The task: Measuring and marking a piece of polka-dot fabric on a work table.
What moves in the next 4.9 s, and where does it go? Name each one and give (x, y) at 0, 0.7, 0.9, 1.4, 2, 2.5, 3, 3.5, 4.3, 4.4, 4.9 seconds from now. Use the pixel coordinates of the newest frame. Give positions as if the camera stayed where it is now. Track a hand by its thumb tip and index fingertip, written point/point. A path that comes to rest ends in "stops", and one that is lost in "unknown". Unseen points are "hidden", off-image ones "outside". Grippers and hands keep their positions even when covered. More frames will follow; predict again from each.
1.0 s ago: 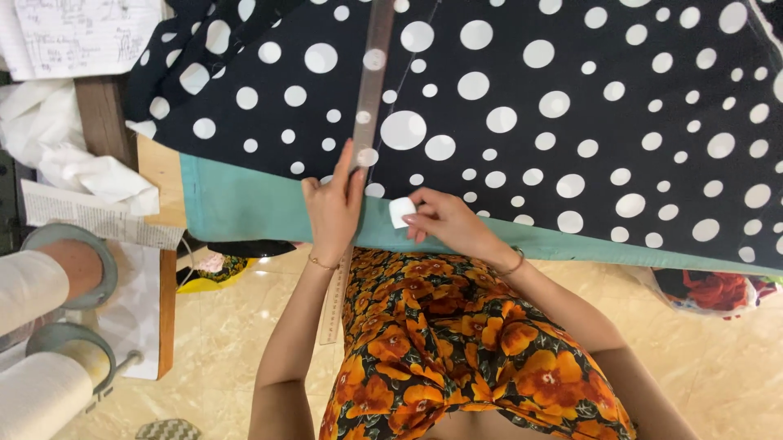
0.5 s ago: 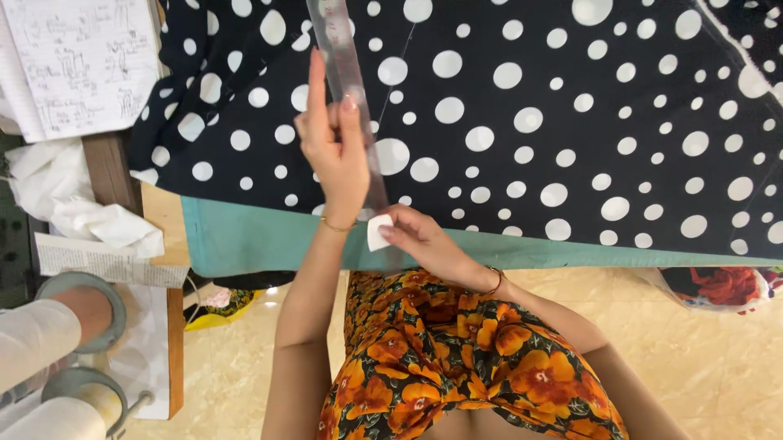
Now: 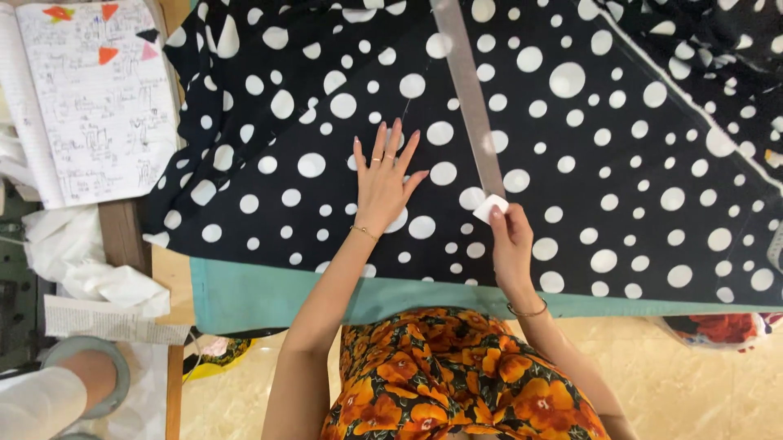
clear plastic ruler: (469, 98) (537, 95) (538, 102) (555, 98) (575, 88) (550, 106) (514, 115) (465, 129) (559, 151) (588, 158) (659, 204)
white tailor's chalk: (491, 208) (607, 229) (613, 239) (616, 224) (618, 200) (589, 224) (560, 234) (533, 249) (618, 300) (641, 313) (700, 365)
left hand: (427, 174)/(417, 133) (430, 173)/(419, 133) (430, 173)/(420, 134) (432, 172)/(422, 133) (431, 173)/(423, 134) (425, 173)/(412, 134) (354, 201)/(327, 172) (370, 204)/(344, 173) (539, 262)/(547, 223) (562, 266)/(572, 228) (634, 267)/(645, 228)
right hand: (495, 210)/(491, 219) (609, 231)/(601, 239) (619, 240)/(610, 247) (619, 223)/(610, 230) (618, 201)/(610, 208) (591, 226)/(582, 231) (567, 231)/(560, 239) (539, 244)/(533, 253) (604, 298)/(590, 297) (626, 309)/(612, 309) (687, 364)/(674, 363)

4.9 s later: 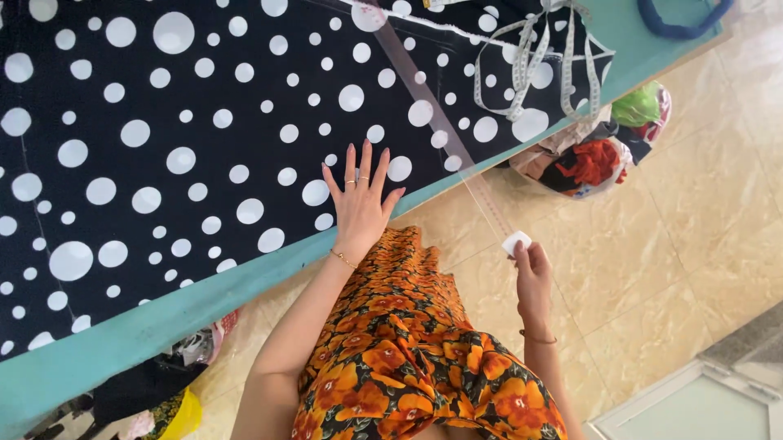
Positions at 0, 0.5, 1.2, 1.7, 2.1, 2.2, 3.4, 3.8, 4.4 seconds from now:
clear plastic ruler: (431, 116) (415, 126) outside outside outside outside hidden hidden hidden
white tailor's chalk: (516, 243) (513, 232) (489, 74) outside outside outside outside outside hidden
left hand: (403, 191)/(386, 152) (404, 180)/(387, 141) (374, 179)/(352, 143) (354, 170)/(343, 148) (336, 193)/(326, 176) (334, 195)/(323, 180) (379, 188)/(350, 175) (380, 182)/(350, 170) (379, 170)/(348, 158)
right hand: (519, 246)/(512, 251) (519, 234)/(512, 242) (500, 84)/(495, 92) outside outside outside unknown

